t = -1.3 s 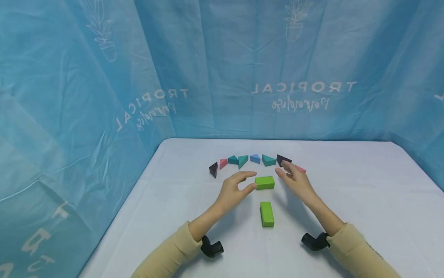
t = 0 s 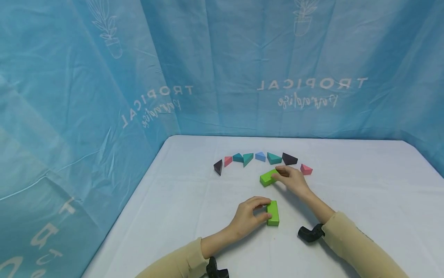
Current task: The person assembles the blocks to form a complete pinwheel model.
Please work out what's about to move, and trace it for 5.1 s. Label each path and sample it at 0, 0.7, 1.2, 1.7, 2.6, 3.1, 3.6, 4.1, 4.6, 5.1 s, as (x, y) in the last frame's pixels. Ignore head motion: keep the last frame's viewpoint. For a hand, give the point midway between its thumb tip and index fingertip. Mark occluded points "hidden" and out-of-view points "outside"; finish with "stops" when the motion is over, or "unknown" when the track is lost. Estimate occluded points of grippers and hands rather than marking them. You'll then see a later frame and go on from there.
green rectangular block: (269, 178) (269, 177) (270, 180) (271, 189) (273, 194) stops
right hand: (269, 171) (264, 172) (264, 174) (264, 183) (266, 188) (267, 190) (274, 176) (302, 160) (299, 167) (300, 169)

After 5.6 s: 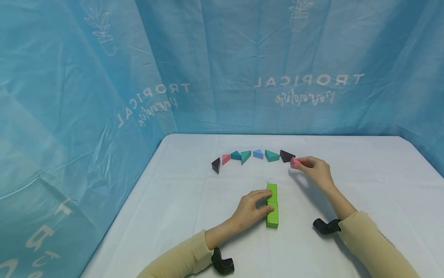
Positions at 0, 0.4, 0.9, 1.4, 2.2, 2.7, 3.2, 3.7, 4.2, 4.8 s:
pink triangular block: (296, 163) (275, 168) (271, 176) (270, 176) (269, 180) stops
right hand: (290, 162) (271, 168) (266, 175) (264, 169) (262, 176) (262, 177) (271, 157) (282, 147) (278, 153) (281, 149)

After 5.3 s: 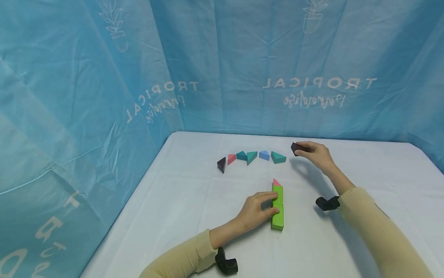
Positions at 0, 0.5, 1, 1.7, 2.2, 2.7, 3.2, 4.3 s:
dark brown triangular block: (297, 148) (287, 155) (285, 164) (282, 176) (283, 180) stops
right hand: (290, 147) (281, 154) (278, 163) (276, 174) (276, 179) (278, 175) (275, 177) (276, 151)

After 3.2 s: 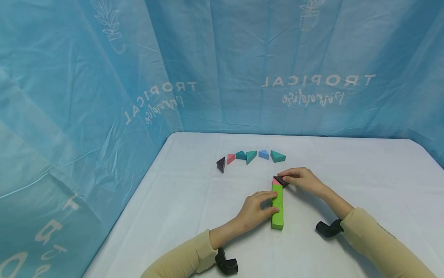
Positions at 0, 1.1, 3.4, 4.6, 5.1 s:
right hand: (275, 176) (275, 150) (260, 152) stops

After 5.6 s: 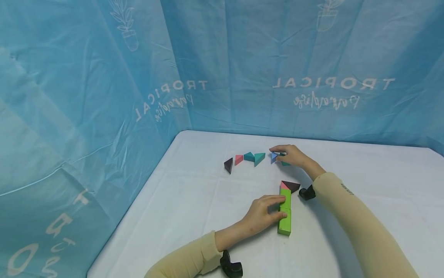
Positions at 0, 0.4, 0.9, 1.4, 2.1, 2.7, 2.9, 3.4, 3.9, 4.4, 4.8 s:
light blue triangular block: (274, 157) (273, 158) (274, 153) (283, 153) (286, 169) (288, 174) (288, 175) (287, 178) stops
right hand: (268, 154) (267, 155) (270, 149) (279, 150) (283, 166) (284, 170) (284, 169) (282, 174) (283, 176) (286, 160) (282, 153)

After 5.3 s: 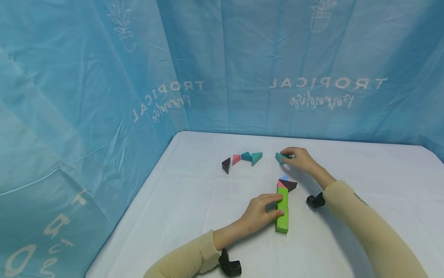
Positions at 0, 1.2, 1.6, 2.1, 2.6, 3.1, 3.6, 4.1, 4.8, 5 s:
teal triangular block: (282, 158) (282, 158) (282, 158) (282, 159) (283, 167) stops
right hand: (275, 156) (280, 155) (281, 155) (279, 157) (279, 164) (279, 163) (278, 166) (277, 165) (287, 177) (285, 187)

